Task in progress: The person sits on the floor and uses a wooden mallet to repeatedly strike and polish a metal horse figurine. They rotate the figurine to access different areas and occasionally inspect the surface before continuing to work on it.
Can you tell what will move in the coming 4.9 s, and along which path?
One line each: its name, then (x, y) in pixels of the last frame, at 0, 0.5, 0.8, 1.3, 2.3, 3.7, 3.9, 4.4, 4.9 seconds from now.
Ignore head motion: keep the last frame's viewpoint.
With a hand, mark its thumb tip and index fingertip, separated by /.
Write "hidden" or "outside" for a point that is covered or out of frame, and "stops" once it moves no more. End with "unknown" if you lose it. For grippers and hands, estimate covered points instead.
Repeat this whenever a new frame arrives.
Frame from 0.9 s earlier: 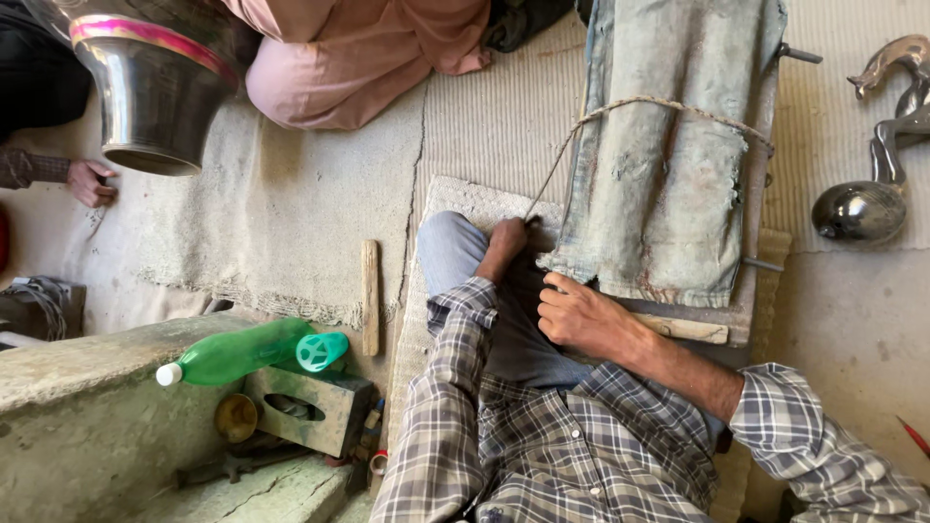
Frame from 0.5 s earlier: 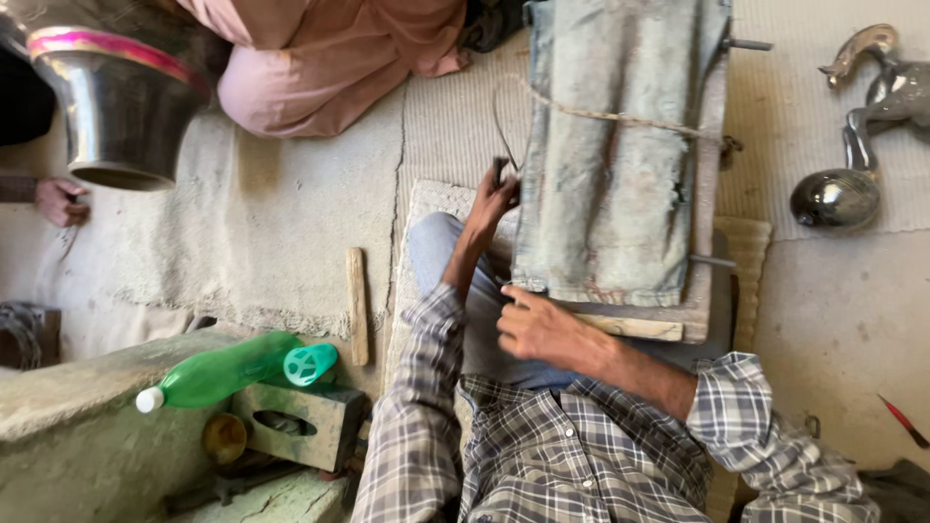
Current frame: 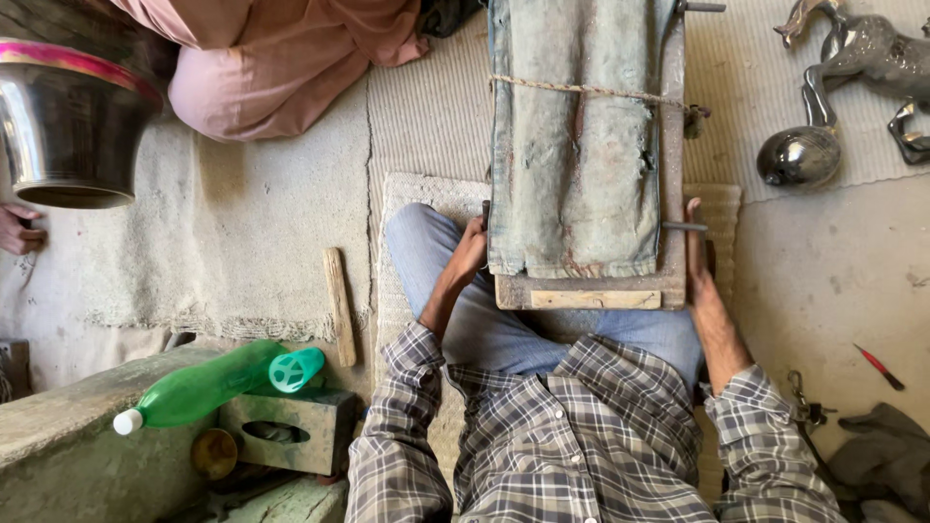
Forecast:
cloth-covered wooden work board: (584, 145) (559, 161) (565, 147) (570, 166) stops
red flat-tipped chisel: (878, 366) (878, 366) (878, 366) (888, 366) (702, 275) (792, 394) stops
red pointed chisel: hidden (446, 398) (446, 398) (446, 398) hidden (514, 336) (527, 326) (560, 285) (553, 298)
dark metal rod: (485, 214) (471, 221) (461, 227) (562, 282) (573, 306) (440, 309) (459, 307) (394, 355) (405, 376)
left hand: (505, 217)/(521, 217) (472, 228)/(477, 204) (471, 213)/(485, 199) (555, 274)/(547, 240) (567, 291)/(541, 284) (480, 297)/(489, 315) (489, 295)/(503, 310) (397, 342)/(389, 345) (410, 374)/(396, 367)
right hand: (694, 167)/(666, 161) (660, 187)/(598, 196) (689, 226)/(674, 231) (891, 353)/(920, 332) (717, 292)/(705, 252) (541, 331)/(512, 333) (522, 354)/(503, 344) (567, 288)/(549, 250) (563, 294)/(543, 255)

